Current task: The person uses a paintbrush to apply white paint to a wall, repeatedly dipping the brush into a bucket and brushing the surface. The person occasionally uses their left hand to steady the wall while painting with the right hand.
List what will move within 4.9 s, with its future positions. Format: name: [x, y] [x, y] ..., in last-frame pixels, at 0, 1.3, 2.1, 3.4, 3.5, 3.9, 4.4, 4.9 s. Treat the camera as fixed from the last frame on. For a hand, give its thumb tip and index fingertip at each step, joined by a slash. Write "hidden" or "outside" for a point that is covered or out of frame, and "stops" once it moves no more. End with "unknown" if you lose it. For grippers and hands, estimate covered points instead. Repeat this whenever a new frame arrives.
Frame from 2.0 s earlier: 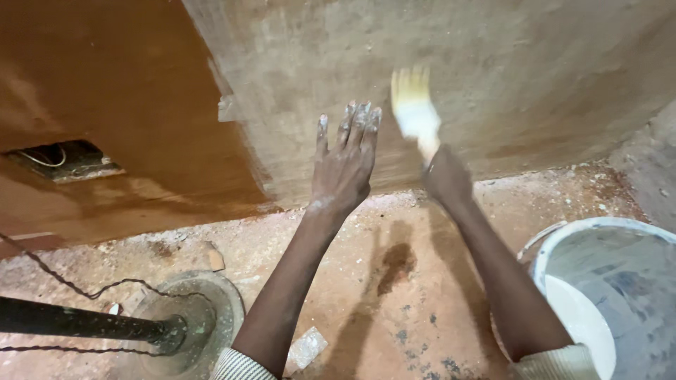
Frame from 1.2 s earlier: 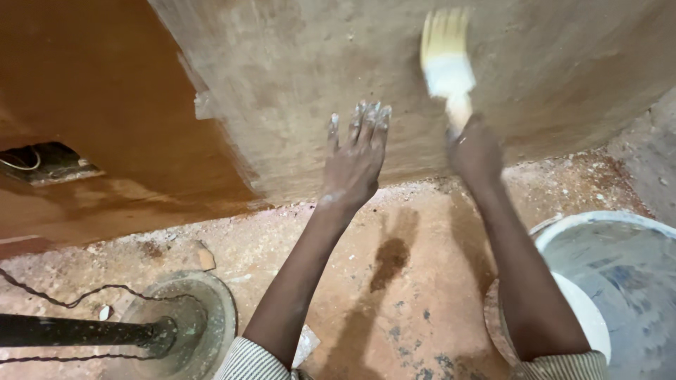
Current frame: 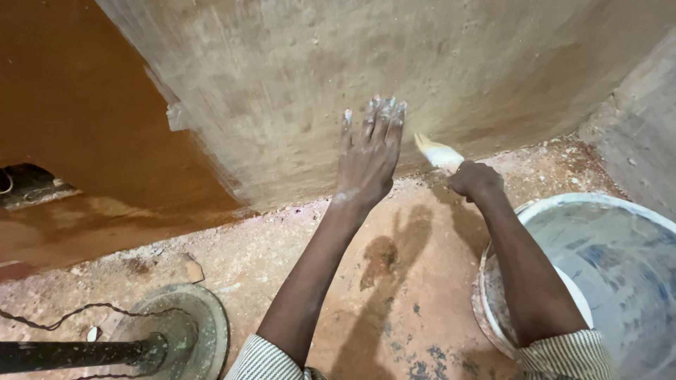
wide paintbrush with wooden handle: [441, 156] [576, 8] [542, 68] [529, 36] [489, 102] [539, 23] [491, 137] outside
left hand: [372, 157]/[399, 105] [379, 195]/[393, 154] [407, 207]/[422, 161] [413, 207]/[420, 164] [408, 207]/[418, 164] [404, 204]/[415, 161] [401, 195]/[412, 152] [395, 198]/[407, 151]
right hand: [453, 174]/[462, 179] [552, 68]/[571, 71] [540, 101]/[559, 108] [534, 92]/[542, 105] [501, 135]/[512, 133] [537, 85]/[557, 94] [501, 157]/[511, 158] [616, 29]/[623, 46]

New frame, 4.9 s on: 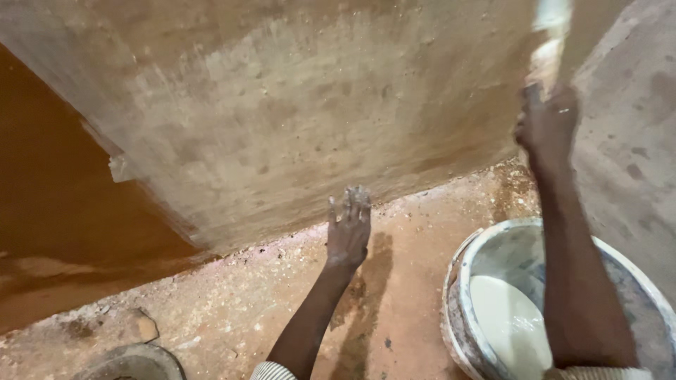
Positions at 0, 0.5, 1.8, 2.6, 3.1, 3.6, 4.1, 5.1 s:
wide paintbrush with wooden handle: [551, 21] [603, 160] [493, 300] [476, 308] [539, 269] [541, 262] [534, 294] [535, 278]
left hand: [357, 240]/[364, 194] [446, 291]/[444, 266] [441, 284]/[443, 285] stops
right hand: [524, 85]/[533, 97] [622, 207]/[627, 223] [510, 305]/[511, 305] [496, 314]/[498, 313] [581, 320]/[596, 319] [576, 307]/[596, 292] [578, 313]/[598, 333] [583, 303]/[577, 327]

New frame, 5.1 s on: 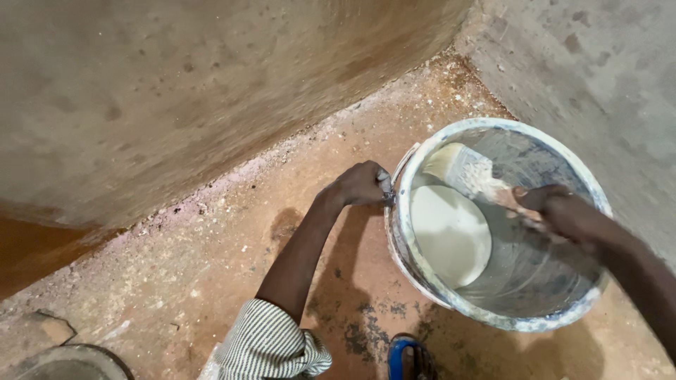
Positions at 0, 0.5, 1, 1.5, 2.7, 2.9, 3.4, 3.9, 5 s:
wide paintbrush with wooden handle: [474, 175] [490, 157] [496, 168] [464, 181] [427, 61] [417, 30] outside outside outside
left hand: [388, 200]/[384, 197] [389, 201]/[386, 198] [389, 201]/[385, 197] [389, 201]/[384, 200] [372, 204]/[367, 187] [293, 167]/[288, 146] outside outside outside
right hand: [520, 191]/[514, 215] [525, 188]/[548, 195] [540, 196]/[551, 207] [518, 209]/[508, 229] unknown

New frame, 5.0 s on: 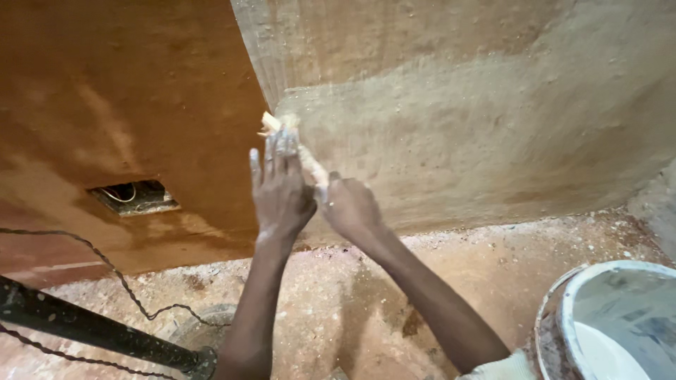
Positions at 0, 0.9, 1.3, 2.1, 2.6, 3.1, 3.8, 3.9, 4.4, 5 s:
wide paintbrush with wooden handle: [299, 150] [528, 104] [356, 73] [310, 141] [308, 186] [327, 109] [348, 205] [348, 164] [358, 179] [403, 87]
left hand: [300, 179]/[289, 132] [380, 185]/[386, 135] [282, 198]/[269, 145] [273, 201]/[253, 147] [268, 207]/[255, 155] [283, 202]/[273, 155] [306, 200]/[299, 150] [305, 200]/[300, 151] [313, 197]/[312, 150] [326, 196]/[324, 148]
right hand: [323, 192]/[335, 197] [527, 149]/[541, 151] [380, 141]/[392, 113] [334, 174]/[336, 163] [336, 218]/[329, 204] [356, 164]/[360, 149] [368, 220]/[367, 215] [373, 192]/[375, 186] [381, 210]/[380, 200] [417, 137]/[426, 127]

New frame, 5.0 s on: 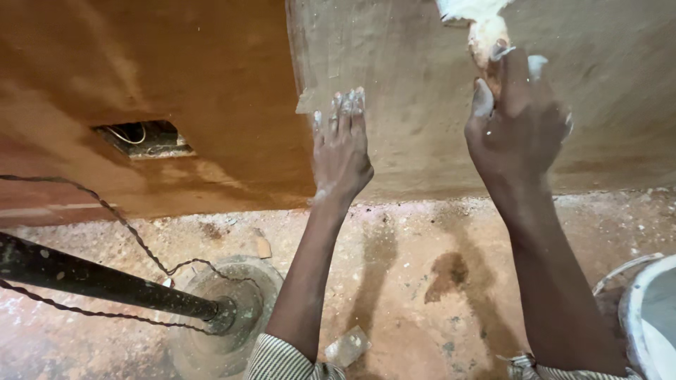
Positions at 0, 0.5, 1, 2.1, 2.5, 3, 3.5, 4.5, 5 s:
wide paintbrush with wooden handle: [475, 11] [415, 167] [546, 1] [547, 24] [493, 177] outside [523, 179] [564, 116] outside
left hand: [352, 153]/[354, 94] [371, 149]/[373, 89] [381, 147]/[398, 84] [423, 146]/[444, 86] [455, 141]/[477, 78] [444, 141]/[464, 83] [482, 137]/[511, 73] [508, 151]/[542, 86] [510, 158]/[544, 96]
right hand: [482, 84]/[497, 70] [445, 196]/[437, 179] [538, 75]/[557, 56] [559, 103]/[565, 80] [522, 192]/[513, 178] [634, 70]/[658, 52] [557, 187]/[550, 176] [594, 146]/[591, 125] outside

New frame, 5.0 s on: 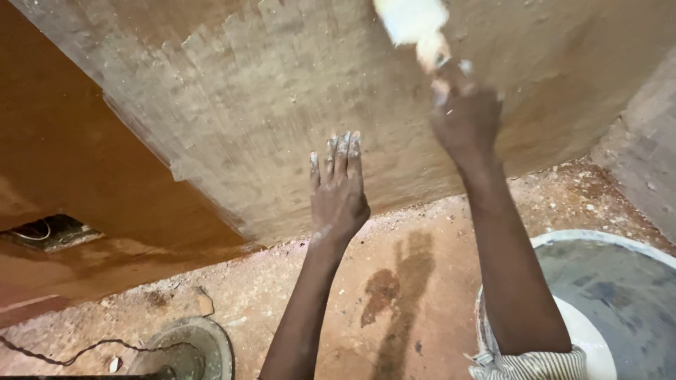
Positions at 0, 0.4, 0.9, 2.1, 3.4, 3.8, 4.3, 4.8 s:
wide paintbrush with wooden handle: [415, 19] [438, 172] [465, 12] [453, 115] [190, 185] [349, 129] [405, 116] [191, 169]
left hand: [348, 188]/[352, 133] [353, 184]/[360, 127] [349, 196]/[353, 140] [367, 196]/[376, 146] [170, 234]/[141, 180] [205, 213]/[205, 157] [232, 210]/[221, 156] [149, 221]/[121, 165]
right hand: [444, 83]/[442, 62] [466, 168]/[463, 152] [479, 77]/[482, 62] [479, 155]/[479, 140] [223, 228]/[228, 205] [361, 181]/[373, 163] [400, 165]/[412, 152] [230, 219]/[236, 193]

